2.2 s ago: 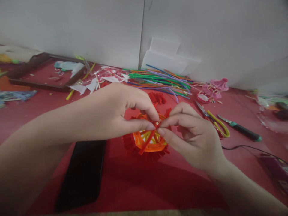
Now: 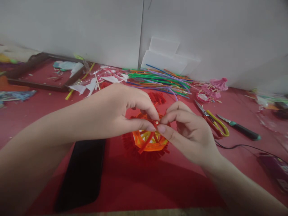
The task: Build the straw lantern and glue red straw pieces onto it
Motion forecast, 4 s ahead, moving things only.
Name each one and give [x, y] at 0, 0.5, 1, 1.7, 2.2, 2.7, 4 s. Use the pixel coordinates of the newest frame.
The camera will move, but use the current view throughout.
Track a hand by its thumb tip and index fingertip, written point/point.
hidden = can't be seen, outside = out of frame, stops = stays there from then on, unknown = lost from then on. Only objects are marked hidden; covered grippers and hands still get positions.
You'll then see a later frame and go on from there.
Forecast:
pink hot glue gun: hidden [195, 126] [193, 124] hidden hidden [201, 154] [224, 155]
left hand: [154, 126]/[156, 125] [149, 114]/[163, 111] [147, 123]/[161, 119] [150, 123]/[153, 119] [150, 123]/[156, 117] [150, 124]/[156, 118] [149, 123]/[152, 118]
right hand: [158, 126]/[160, 130] [189, 105]/[185, 106] [203, 131]/[199, 128] unknown

